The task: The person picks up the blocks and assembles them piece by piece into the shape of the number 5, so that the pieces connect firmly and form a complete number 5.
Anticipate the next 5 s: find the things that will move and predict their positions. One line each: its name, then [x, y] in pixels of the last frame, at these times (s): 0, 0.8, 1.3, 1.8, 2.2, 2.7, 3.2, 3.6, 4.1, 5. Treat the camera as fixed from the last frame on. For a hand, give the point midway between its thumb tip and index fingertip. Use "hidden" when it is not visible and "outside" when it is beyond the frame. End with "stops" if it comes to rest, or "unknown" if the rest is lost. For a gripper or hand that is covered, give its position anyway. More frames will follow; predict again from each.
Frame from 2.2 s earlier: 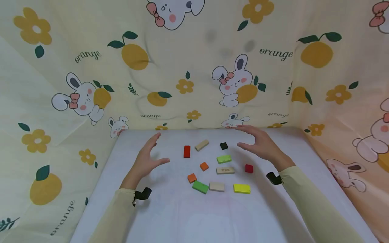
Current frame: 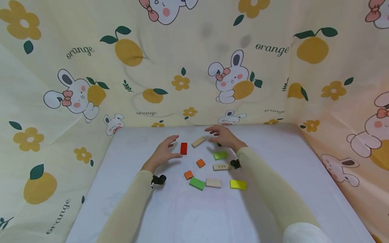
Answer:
red rectangular block: [184, 148] [184, 148] [184, 148] [184, 148] [186, 145] [191, 141] [192, 142] [191, 142] [191, 142] hidden
left hand: [184, 145] [188, 147] [190, 147] [190, 148] [192, 145] [197, 142] [197, 142] [197, 142] [197, 137] [204, 143]
right hand: [211, 135] [205, 138] [206, 140] [207, 140] [209, 138] [210, 138] [209, 139] [209, 139] [213, 132] [225, 137]

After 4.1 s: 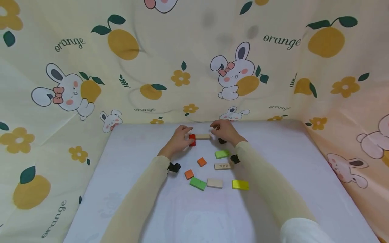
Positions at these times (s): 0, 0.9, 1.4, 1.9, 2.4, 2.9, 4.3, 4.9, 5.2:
small black block: [222, 141] [222, 141] [222, 140] [221, 138] [218, 135] [213, 136] stops
left hand: [198, 134] [205, 142] [204, 141] [204, 141] [204, 141] [204, 141] [205, 139] [206, 130] [198, 129]
right hand: [215, 129] [227, 135] [225, 139] [224, 138] [221, 135] [217, 135] [215, 135] [216, 131] [214, 131]

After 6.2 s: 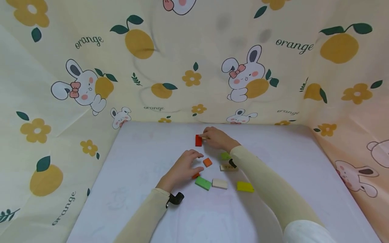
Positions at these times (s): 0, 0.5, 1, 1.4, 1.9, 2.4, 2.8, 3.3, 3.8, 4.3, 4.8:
green rectangular block: [203, 183] [203, 183] [203, 183] [203, 182] [203, 172] [196, 155] [194, 150] [197, 149] stops
left hand: [207, 163] [212, 160] [209, 182] [209, 183] [208, 173] [201, 156] [199, 151] [201, 151] [203, 151] [204, 150] [202, 143]

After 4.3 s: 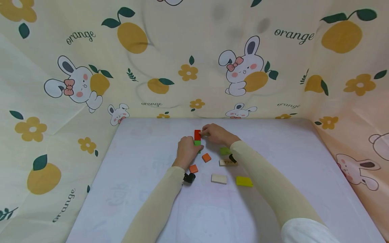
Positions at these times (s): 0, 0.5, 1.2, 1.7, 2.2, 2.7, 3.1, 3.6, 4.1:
wooden block with printed marks: [228, 163] [228, 163] [228, 163] [228, 163] [228, 163] [228, 163] [228, 162] [225, 156] [218, 144]
right hand: [208, 136] [208, 135] [208, 135] [213, 122] [233, 125] [236, 155] [233, 162] [231, 156] [223, 146]

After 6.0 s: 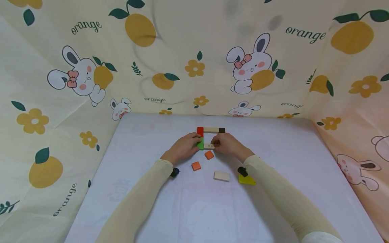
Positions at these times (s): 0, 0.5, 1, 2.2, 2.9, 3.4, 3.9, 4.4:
small orange square block: [209, 155] [209, 155] [209, 155] [209, 155] [208, 155] [210, 156] [217, 139] [219, 144]
right hand: [216, 147] [216, 147] [216, 148] [214, 153] [212, 157] [214, 156] [220, 140] [223, 144]

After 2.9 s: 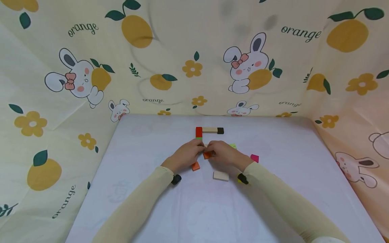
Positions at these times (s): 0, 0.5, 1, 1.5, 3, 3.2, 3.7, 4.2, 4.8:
small orange square block: [207, 155] [208, 156] [215, 139] [217, 144] [222, 147] stops
right hand: [210, 156] [212, 156] [219, 139] [221, 143] [224, 148] [224, 148] [224, 148] [235, 137] [244, 143]

